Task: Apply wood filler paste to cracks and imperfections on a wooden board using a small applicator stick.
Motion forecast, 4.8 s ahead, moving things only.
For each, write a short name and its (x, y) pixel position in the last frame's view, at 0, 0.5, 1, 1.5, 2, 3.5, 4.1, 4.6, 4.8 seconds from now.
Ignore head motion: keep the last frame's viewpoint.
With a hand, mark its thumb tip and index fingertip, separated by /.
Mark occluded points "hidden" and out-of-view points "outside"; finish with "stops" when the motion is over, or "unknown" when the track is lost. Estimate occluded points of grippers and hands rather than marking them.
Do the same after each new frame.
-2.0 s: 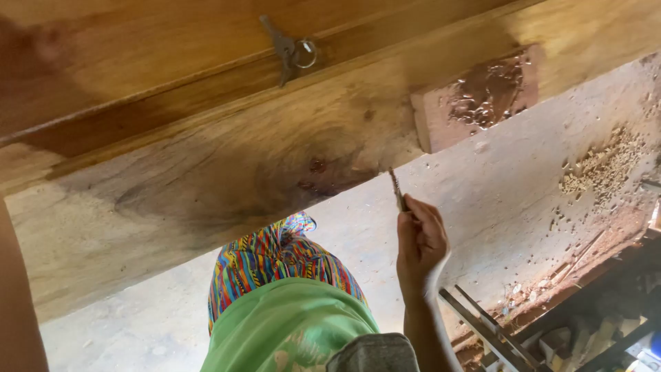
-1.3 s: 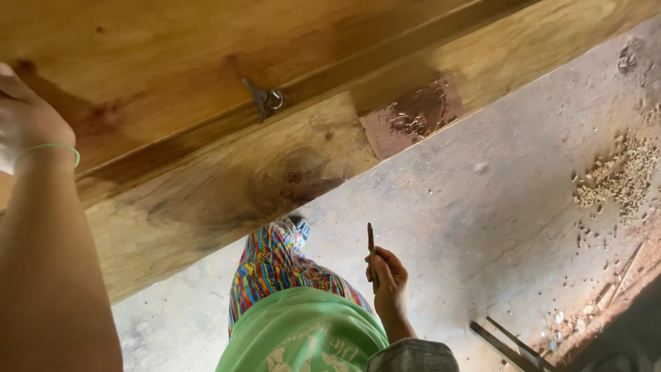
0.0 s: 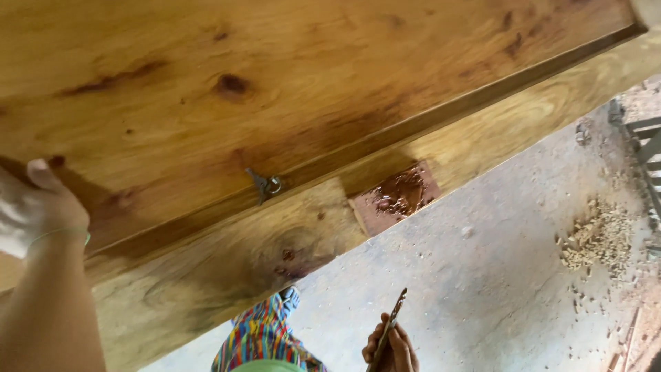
small wooden applicator stick: (390, 322) (320, 279) (306, 252) (307, 247) (305, 249) (312, 246) (307, 243) (314, 244) (313, 239)
left hand: (28, 161)/outside (58, 135)/outside (58, 150)/(3, 152) (66, 157)/(14, 159) (64, 155)/(11, 159) (64, 160)/(8, 164) (62, 156)/(5, 160) (61, 160)/(4, 165) (62, 161)/(7, 165)
right hand: (393, 329)/(382, 315) (323, 294)/(324, 280) (309, 266)/(311, 253) (312, 262)/(312, 251) (313, 265)/(312, 254) (318, 261)/(319, 252) (313, 259)/(313, 251) (322, 258)/(320, 248) (325, 252)/(321, 243)

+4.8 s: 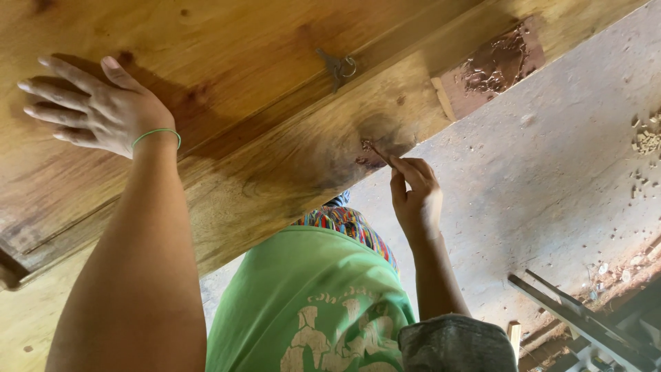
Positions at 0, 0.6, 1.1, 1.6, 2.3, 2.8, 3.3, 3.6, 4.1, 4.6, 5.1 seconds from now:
small wooden applicator stick: (384, 157) (390, 153) (389, 157) (391, 155) (387, 165) (379, 170) (391, 165) (394, 161) (399, 162) (500, 103) (504, 88)
left hand: (98, 58)/(41, 62) (100, 59)/(42, 61) (98, 59)/(40, 63) (93, 64)/(37, 69) (94, 69)/(37, 75) (97, 68)/(39, 72) (100, 67)/(43, 71) (100, 61)/(43, 65) (97, 61)/(38, 66) (90, 65)/(36, 72) (95, 59)/(41, 68)
right hand: (398, 172)/(394, 161) (407, 163)/(400, 153) (407, 164)/(400, 156) (407, 169)/(401, 157) (399, 178)/(395, 167) (393, 183)/(388, 171) (402, 177)/(398, 167) (406, 177)/(403, 166) (410, 176)/(407, 165) (511, 122)/(507, 111) (516, 107)/(509, 93)

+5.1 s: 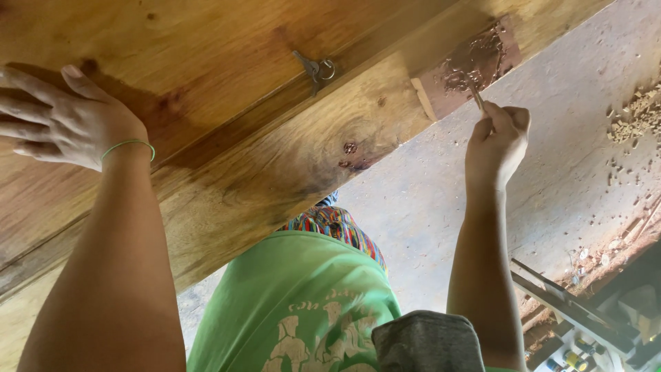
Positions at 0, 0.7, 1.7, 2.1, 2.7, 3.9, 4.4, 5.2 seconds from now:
small wooden applicator stick: (479, 101) (416, 144) (373, 163) (370, 168) (370, 166) (368, 173) (379, 167) (372, 179)
right hand: (491, 120)/(484, 106) (428, 157)/(426, 147) (387, 177)/(381, 167) (383, 182)/(377, 171) (382, 180)/(379, 171) (380, 183)/(376, 174) (392, 180)/(388, 170) (384, 190)/(378, 177)

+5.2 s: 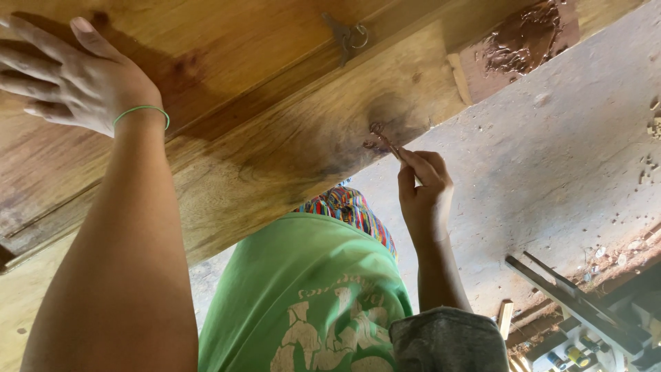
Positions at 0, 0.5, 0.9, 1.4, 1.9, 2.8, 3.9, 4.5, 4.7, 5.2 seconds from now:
small wooden applicator stick: (396, 152) (392, 150) (394, 142) (409, 140) (400, 143) (392, 153) (398, 153) (393, 168) (391, 161) (389, 154)
left hand: (71, 19)/(5, 25) (63, 20)/outside (62, 22)/outside (65, 20)/outside (70, 22)/(4, 30) (69, 34)/(6, 42) (77, 29)/(15, 34) (77, 30)/(14, 37) (78, 31)/(18, 39) (77, 33)/(18, 43)
right hand: (408, 165)/(403, 151) (406, 163)/(400, 150) (413, 157)/(406, 145) (422, 155)/(418, 142) (411, 162)/(408, 147) (401, 168)/(399, 155) (406, 169)/(405, 157) (400, 181)/(399, 170) (397, 176)/(397, 165) (399, 173)/(398, 162)

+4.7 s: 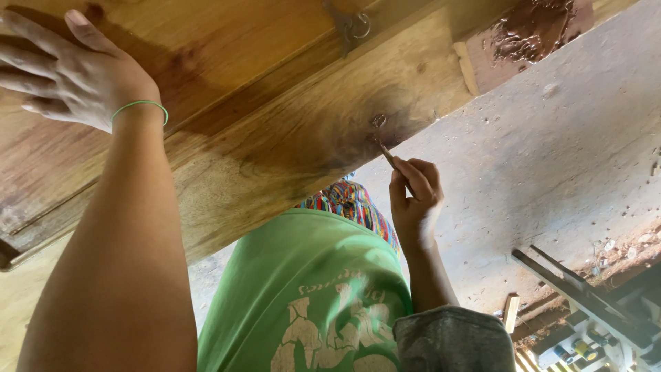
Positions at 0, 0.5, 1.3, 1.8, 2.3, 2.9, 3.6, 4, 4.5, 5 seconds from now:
small wooden applicator stick: (389, 157) (388, 150) (388, 150) (393, 150) (381, 149) (374, 163) (389, 142) (397, 140) (395, 137) (406, 149)
right hand: (395, 172)/(396, 161) (397, 169)/(397, 158) (400, 170)/(395, 159) (394, 171)/(397, 156) (384, 168)/(387, 154) (383, 178)/(381, 164) (399, 160)/(398, 149) (408, 161)/(401, 147) (404, 158)/(399, 145) (410, 164)/(415, 152)

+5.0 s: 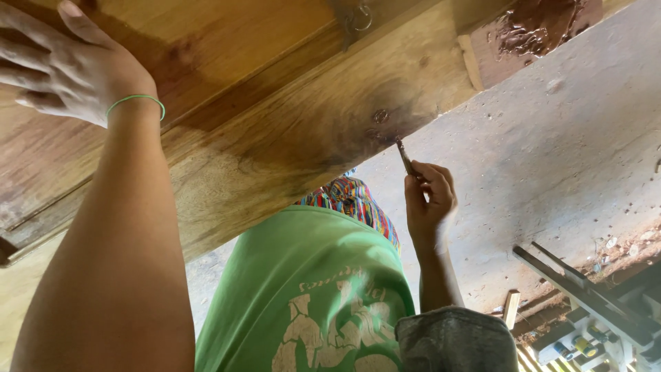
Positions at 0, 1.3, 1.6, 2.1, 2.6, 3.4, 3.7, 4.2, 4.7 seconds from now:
small wooden applicator stick: (406, 161) (405, 142) (402, 143) (417, 137) (420, 142) (405, 153) (402, 160) (391, 170) (380, 162)
left hand: (64, 4)/outside (43, 13)/outside (47, 8)/outside outside (53, 4)/outside (61, 5)/outside (63, 2)/outside (63, 4)/outside (68, 2)/(1, 4)
right hand: (409, 177)/(415, 165) (423, 146)/(417, 144) (418, 148)/(413, 143) (431, 143)/(428, 139) (431, 151)/(428, 144) (419, 163)/(417, 157) (415, 168)/(414, 162) (402, 178)/(401, 170) (389, 170)/(388, 165)

